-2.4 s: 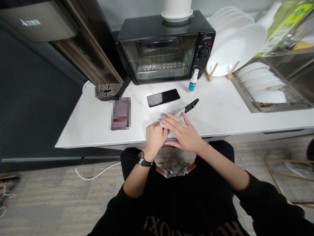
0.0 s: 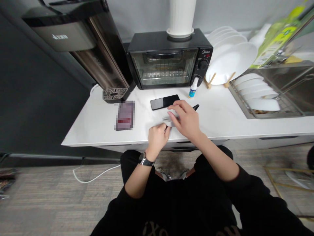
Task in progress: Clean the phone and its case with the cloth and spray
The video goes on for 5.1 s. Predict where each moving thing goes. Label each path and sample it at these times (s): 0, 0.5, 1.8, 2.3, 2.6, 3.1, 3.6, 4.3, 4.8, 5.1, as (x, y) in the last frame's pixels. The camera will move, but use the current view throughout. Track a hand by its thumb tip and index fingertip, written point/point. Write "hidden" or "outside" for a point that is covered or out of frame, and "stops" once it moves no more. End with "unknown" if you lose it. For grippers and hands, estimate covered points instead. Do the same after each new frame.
black phone case: (183, 116) (177, 118) (178, 118) (178, 118) (175, 120) (177, 120) (182, 117) (181, 117) (183, 115) (176, 122)
gray cleaning cloth: (172, 118) (186, 107) (188, 105) (185, 106) (184, 107) (181, 109) (173, 120) (171, 119) (164, 125) (180, 115)
left hand: (167, 127)/(166, 132) (171, 124)/(170, 125) (170, 125)/(170, 125) (169, 125)/(169, 126) (169, 124)/(168, 127) (170, 125)/(169, 125) (168, 127)/(169, 129) (168, 126)/(168, 129) (164, 128)/(165, 130) (169, 127)/(171, 126)
right hand: (169, 115)/(166, 111) (185, 102)/(184, 109) (183, 103)/(178, 107) (174, 111)/(169, 110) (176, 107)/(170, 106) (180, 107)/(177, 110) (170, 117)/(167, 118) (172, 114)/(169, 117) (157, 124)/(156, 127) (179, 110)/(177, 115)

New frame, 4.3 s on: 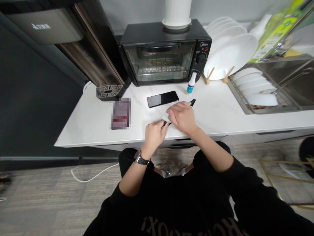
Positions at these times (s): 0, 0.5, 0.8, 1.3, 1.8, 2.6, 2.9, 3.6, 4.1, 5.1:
black phone case: (179, 113) (181, 112) (174, 119) (184, 112) (167, 117) (165, 113) (166, 113) (165, 118) (166, 116) (168, 119)
gray cleaning cloth: (169, 116) (162, 123) (178, 112) (171, 123) (172, 122) (175, 120) (176, 118) (179, 117) (178, 124) (184, 114)
left hand: (166, 124)/(166, 126) (162, 126)/(163, 127) (167, 124)/(169, 123) (162, 129)/(165, 130) (160, 115)/(157, 116) (175, 118)/(179, 106) (175, 118)/(179, 106) (176, 121)/(179, 109) (177, 118)/(181, 108) (176, 124)/(183, 113)
right hand: (170, 110)/(167, 114) (154, 122)/(153, 124) (177, 107)/(175, 112) (163, 124)/(161, 123) unknown

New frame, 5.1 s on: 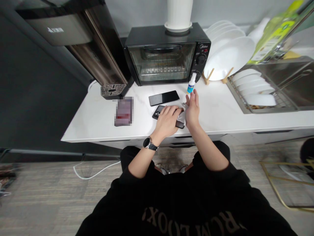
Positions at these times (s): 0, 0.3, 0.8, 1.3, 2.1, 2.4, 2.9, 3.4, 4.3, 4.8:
gray cleaning cloth: (184, 112) (179, 120) (180, 118) (182, 113) (179, 117) (182, 119) (178, 118) (178, 120) (181, 119) (177, 125)
left hand: (176, 122)/(183, 111) (178, 115)/(181, 109) (177, 117)/(180, 109) (176, 121)/(181, 111) (176, 117)/(181, 109) (176, 120)/(180, 111) (174, 118)/(179, 111) (176, 118)/(180, 112) stops
right hand: (194, 94)/(195, 86) (183, 113)/(187, 103) (186, 105)/(187, 96) (190, 95)/(189, 90) (185, 108)/(185, 99) (188, 97)/(188, 90) (184, 107)/(183, 99) (185, 108)/(181, 101) (189, 98)/(182, 98) (184, 107)/(179, 104)

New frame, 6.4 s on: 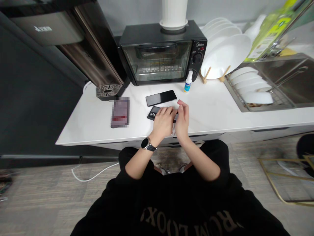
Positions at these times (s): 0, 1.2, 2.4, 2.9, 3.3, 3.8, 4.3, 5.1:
black phone case: (163, 115) (162, 116) (161, 112) (169, 113) (175, 111) (175, 114) (177, 109) (176, 108)
gray cleaning cloth: (175, 122) hidden (183, 117) (186, 116) (187, 113) (175, 110) (167, 121) (167, 113)
left hand: (173, 119)/(176, 113) (173, 119)/(176, 114) (165, 117)/(172, 108) (176, 112)/(175, 112) (165, 117)/(171, 113) (164, 120)/(170, 116) (162, 120)/(165, 121) (161, 119)/(164, 118)
right hand: (182, 105)/(178, 103) (178, 110)/(172, 108) (187, 106)/(187, 99) (188, 115)/(183, 108) (190, 110)/(190, 102) (173, 115)/(169, 106) (161, 129)/(159, 111) (154, 134)/(154, 112)

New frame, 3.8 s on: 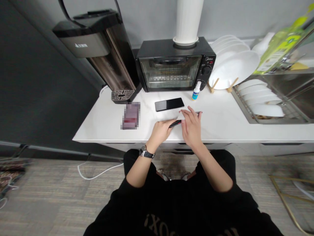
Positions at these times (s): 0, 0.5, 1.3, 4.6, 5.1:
gray cleaning cloth: (183, 117) (175, 127) (175, 119) (184, 109) (171, 121)
left hand: (171, 126)/(177, 122) (169, 126)/(172, 126) (169, 124)/(171, 123) (172, 122)/(176, 118) (169, 124)/(172, 124)
right hand: (180, 122)/(177, 112) (168, 134)/(167, 117) (161, 138)/(163, 118) (183, 108)/(178, 109) (168, 118)/(166, 112)

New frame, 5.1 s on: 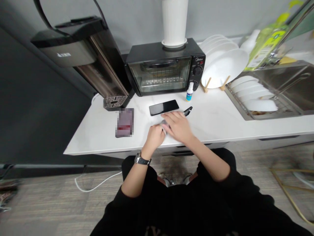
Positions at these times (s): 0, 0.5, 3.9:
right hand: (163, 122)/(161, 117) (155, 130)/(150, 122) (157, 128)/(153, 123)

